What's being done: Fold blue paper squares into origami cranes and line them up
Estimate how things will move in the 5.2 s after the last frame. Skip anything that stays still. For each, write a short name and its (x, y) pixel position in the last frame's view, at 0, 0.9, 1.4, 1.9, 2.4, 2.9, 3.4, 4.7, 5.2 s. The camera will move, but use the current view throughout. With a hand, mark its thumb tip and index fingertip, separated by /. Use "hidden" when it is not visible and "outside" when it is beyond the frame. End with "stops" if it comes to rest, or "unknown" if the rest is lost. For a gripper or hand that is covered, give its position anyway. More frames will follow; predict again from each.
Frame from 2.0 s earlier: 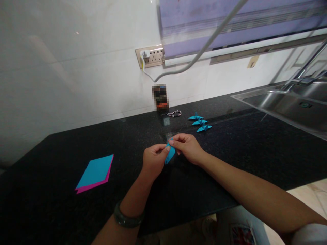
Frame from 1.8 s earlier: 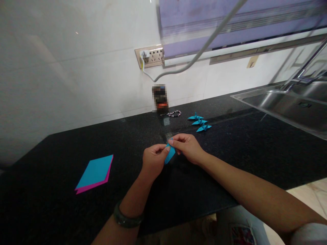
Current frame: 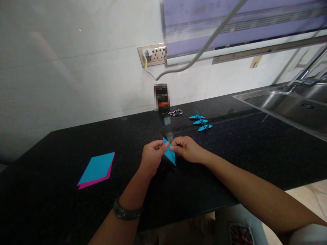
partly folded blue origami paper: (169, 152) (165, 148) (169, 148) (164, 146) (167, 151) (168, 153) (170, 150) (164, 154) (165, 142)
left hand: (169, 144)/(169, 145) (162, 140)/(162, 143) (165, 142)/(166, 146) (159, 139)/(159, 143) (165, 142)/(165, 146) (163, 140)/(165, 141) (166, 140)/(169, 142) (168, 142)/(168, 144) (165, 142)/(164, 145)
right hand: (170, 148)/(174, 153) (166, 151)/(165, 150) (166, 156)/(168, 158) (166, 155)/(169, 159) (167, 148)/(169, 152) (167, 149)/(173, 155) (164, 155)/(167, 160) (167, 153)/(171, 154) (172, 138)/(173, 137)

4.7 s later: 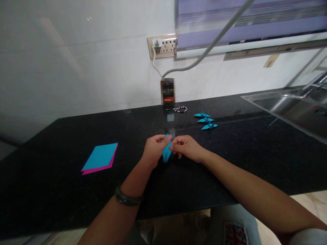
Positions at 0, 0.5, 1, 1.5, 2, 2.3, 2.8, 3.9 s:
partly folded blue origami paper: (167, 149) (168, 137) (168, 142) (170, 143) stops
left hand: (171, 137)/(171, 140) (169, 137)/(168, 140) (171, 142)/(171, 144) (172, 143)/(173, 146) (173, 143)/(173, 146) (173, 143)/(173, 146) (173, 143)/(173, 147) (175, 143)/(175, 144)
right hand: (170, 148)/(174, 150) (176, 134)/(177, 133) (175, 146)/(170, 144) (177, 149)/(171, 145) (178, 150)/(172, 146) (177, 149)/(171, 146) (177, 149)/(172, 148) (178, 143)/(175, 143)

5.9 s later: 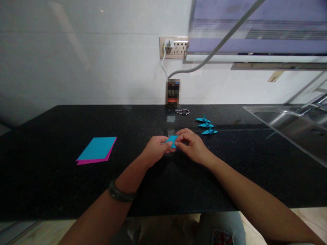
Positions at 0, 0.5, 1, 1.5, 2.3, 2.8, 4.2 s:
left hand: (175, 143)/(176, 144) (176, 144)/(177, 145) (177, 146)/(177, 144) (178, 147)/(179, 146) (176, 147)/(174, 148) (177, 148)/(173, 148) (170, 137)/(169, 142)
right hand: (178, 143)/(176, 143) (178, 143)/(176, 145) (179, 144)/(177, 133) (180, 145)/(178, 132) (181, 145)/(177, 132) (179, 144)/(179, 145) (176, 140)/(178, 142)

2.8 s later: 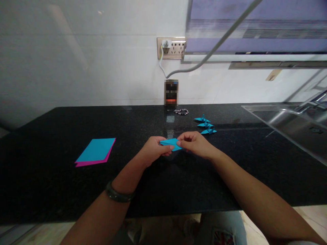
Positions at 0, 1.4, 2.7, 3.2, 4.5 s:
left hand: (175, 148)/(172, 148) (169, 137)/(167, 142) (173, 143)/(171, 147) stops
right hand: (178, 144)/(177, 145) (175, 140)/(177, 142) (176, 146)/(171, 147) (176, 144)/(173, 144) (176, 143)/(175, 146)

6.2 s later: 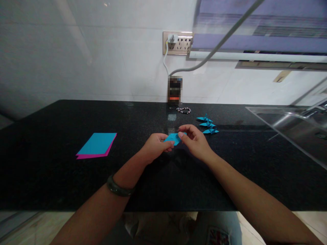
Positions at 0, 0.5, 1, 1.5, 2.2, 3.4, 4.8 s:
right hand: (180, 134)/(180, 129) (177, 140)/(179, 142) (177, 137)/(180, 143) (176, 138)/(180, 144) (177, 137)/(180, 144) (178, 135)/(180, 145) (180, 139)/(178, 138)

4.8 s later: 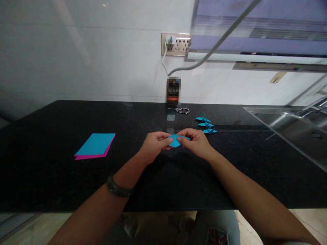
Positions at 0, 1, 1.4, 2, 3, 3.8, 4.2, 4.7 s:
left hand: (174, 140)/(173, 138) (174, 139)/(173, 139) (176, 144)/(174, 140) (175, 142)/(175, 142) (173, 140)/(173, 136) (173, 140)/(173, 139) (173, 140)/(173, 139) (170, 134)/(172, 135)

